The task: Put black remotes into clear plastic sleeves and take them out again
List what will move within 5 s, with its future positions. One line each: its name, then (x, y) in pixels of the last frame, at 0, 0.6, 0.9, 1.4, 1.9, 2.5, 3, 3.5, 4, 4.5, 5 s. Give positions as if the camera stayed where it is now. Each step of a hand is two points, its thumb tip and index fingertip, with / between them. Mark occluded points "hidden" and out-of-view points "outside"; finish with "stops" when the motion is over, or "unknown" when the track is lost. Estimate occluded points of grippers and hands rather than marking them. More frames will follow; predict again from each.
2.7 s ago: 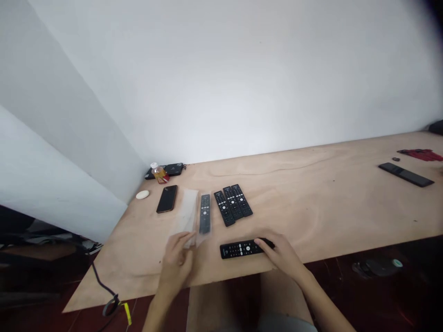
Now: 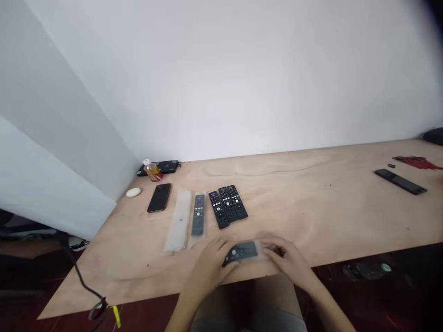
black remote: (233, 253) (228, 251) (214, 235) (207, 212) stops
black remote: (219, 209) (219, 209) (219, 209) (219, 207) (243, 246) (235, 250) (235, 252) (240, 252) (240, 252) (243, 244) (263, 254)
clear plastic sleeve: (237, 252) (231, 256) (215, 240) (207, 217) stops
clear plastic sleeve: (179, 220) (179, 220) (179, 220) (179, 220) (179, 220) (179, 220) (179, 220) (179, 220) (179, 220) (179, 220) (200, 231)
left hand: (236, 262)/(242, 245) (202, 234)/(206, 225) (202, 236)/(206, 229) (198, 236)/(203, 228) (221, 253)/(221, 238) (224, 251)/(226, 245) (222, 262)/(224, 246) (232, 260)/(233, 244) (227, 257)/(230, 244) (174, 245)/(179, 242) (222, 252)/(226, 253)
right hand: (264, 248)/(259, 242) (250, 276)/(229, 264) (218, 263)/(208, 246) (212, 234)/(210, 218) (256, 257)/(248, 246) (248, 242)/(241, 237) (246, 257)/(242, 242) (246, 257)/(240, 243) (245, 258)/(239, 244) (247, 251)/(243, 234) (267, 263)/(260, 246)

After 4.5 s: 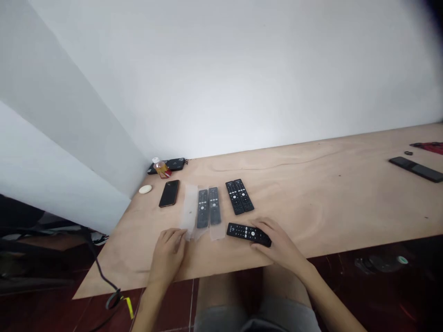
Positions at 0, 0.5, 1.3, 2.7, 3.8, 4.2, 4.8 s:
black remote: (250, 234) (270, 243) (263, 246) (251, 243) (228, 246) (250, 244) (242, 242)
clear plastic sleeve: (188, 212) (208, 222) (209, 227) (207, 260) (232, 245) (255, 243) (245, 250)
left hand: (185, 236)/(189, 233) (230, 242)/(234, 242) (235, 244)/(238, 237) (244, 251)/(243, 230) (249, 249)/(255, 223) (251, 253)/(257, 231) (219, 229)/(223, 223)
right hand: (255, 241)/(250, 225) (274, 251)/(267, 235) (268, 257)/(260, 239) (258, 251)/(245, 235) (259, 239)/(255, 224) (278, 248)/(265, 243) (258, 269)/(243, 264)

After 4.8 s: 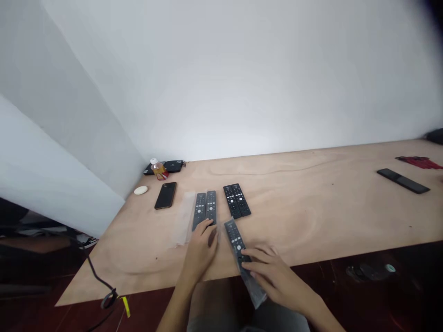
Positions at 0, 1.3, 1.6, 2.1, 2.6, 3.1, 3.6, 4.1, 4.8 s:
black remote: (239, 247) (220, 208) stops
black remote: (232, 201) (255, 236) (252, 249) (233, 246) (232, 245) (234, 247) (234, 250) (236, 250) (242, 244)
clear plastic sleeve: (242, 255) (221, 213) stops
left hand: (216, 233)/(220, 227) (223, 239)/(223, 227) (230, 258)/(229, 243) (222, 255)/(225, 245) (223, 249)/(225, 245) (221, 245)/(224, 241) (222, 257)/(224, 243) (191, 250)/(198, 233) (180, 246)/(185, 243)
right hand: (254, 275)/(239, 269) (261, 249)/(257, 239) (265, 260)/(257, 249) (246, 254)/(238, 247) (242, 244)/(237, 238) (244, 240)/(239, 238) (244, 241)/(239, 242) (242, 255)/(237, 243) (250, 251)/(245, 235)

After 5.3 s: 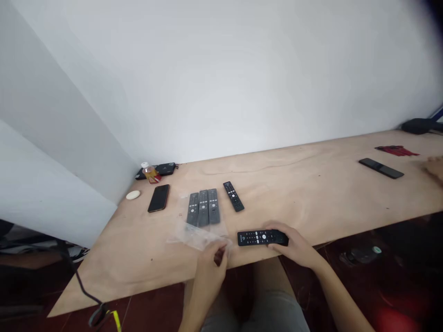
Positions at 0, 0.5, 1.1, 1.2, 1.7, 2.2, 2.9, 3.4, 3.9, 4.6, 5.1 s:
black remote: (262, 238) (253, 246) (242, 247) (235, 247) (212, 256) (235, 251) (234, 225) (224, 203) stops
black remote: (233, 196) (233, 196) (233, 196) (233, 196) (233, 196) (233, 196) (233, 196) (235, 198) (263, 239) (232, 241) (230, 243)
clear plastic sleeve: (201, 237) (198, 243) (205, 253) (206, 253) (217, 254) (241, 250) (237, 230) (225, 208) stops
left hand: (227, 250)/(231, 247) (227, 251)/(232, 247) (235, 256)/(238, 232) (237, 254)/(240, 230) (237, 255)/(242, 232) (240, 258)/(243, 236) (219, 236)/(222, 236) (218, 237)/(221, 237) (221, 242)/(223, 232) (223, 246)/(227, 239) (216, 250)/(218, 238)
right hand: (270, 244)/(264, 229) (261, 253)/(256, 237) (248, 254)/(242, 238) (244, 253)/(237, 235) (245, 243)/(239, 226) (267, 244)/(257, 237) (243, 238)/(231, 229) (237, 212)/(233, 205) (275, 249)/(267, 230) (242, 232)/(235, 231) (242, 247)/(236, 235)

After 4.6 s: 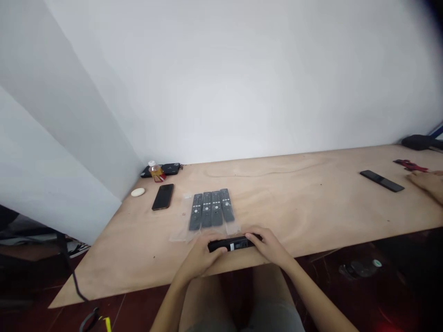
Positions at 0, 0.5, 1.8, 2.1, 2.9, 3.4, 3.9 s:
black remote: (235, 243) (232, 245) (237, 243) (238, 246) (236, 248) (230, 248) (222, 250)
clear plastic sleeve: (181, 219) (181, 219) (181, 225) (192, 235) (198, 253) (205, 256) (229, 249)
left hand: (226, 248)/(229, 241) (218, 251)/(220, 239) (193, 246)/(195, 243) (212, 246)/(218, 242) (227, 259)/(230, 235) (226, 259)/(231, 237) (231, 259)/(238, 235)
right hand: (246, 234)/(238, 233) (244, 249)/(239, 237) (243, 252)/(237, 237) (244, 255)/(239, 239) (239, 258)/(233, 242) (255, 241)/(247, 230) (266, 237)/(261, 227)

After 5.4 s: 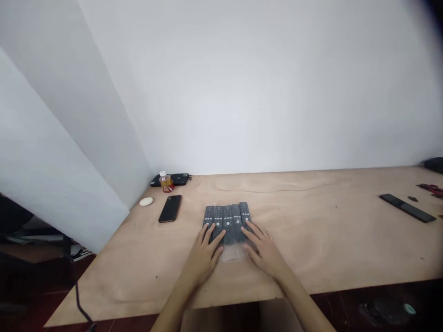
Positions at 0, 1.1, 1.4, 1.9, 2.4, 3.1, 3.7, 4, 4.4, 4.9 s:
black remote: (208, 223) (209, 216) (210, 217) (211, 215) (206, 227) (218, 261) (221, 259) (226, 258) (246, 257) (261, 273)
black remote: (218, 224) (220, 217) stops
black remote: (228, 224) (229, 216) stops
black remote: (237, 222) (239, 215) stops
clear plastic sleeve: (207, 227) (209, 220) (209, 221) (211, 219) (207, 231) (222, 260) (222, 260) (224, 259) (213, 262) (201, 255)
clear plastic sleeve: (218, 229) (220, 221) stops
clear plastic sleeve: (228, 229) (230, 221) stops
clear plastic sleeve: (238, 227) (239, 220) stops
left hand: (219, 247)/(225, 231) (225, 241)/(230, 228) (220, 235)/(222, 230) (203, 227)/(209, 236) (210, 240)/(214, 236) (213, 267)/(224, 251) (226, 267)/(230, 246) (227, 268)/(231, 247) (212, 268)/(217, 254) (204, 256)/(202, 256)
right hand: (245, 246)/(241, 229) (241, 242)/(237, 227) (241, 244)/(237, 226) (241, 245)/(237, 227) (246, 246)/(239, 243) (247, 258)/(240, 263) (241, 259)/(239, 258) (243, 256)/(240, 254) (268, 255)/(264, 253) (276, 289)/(266, 268)

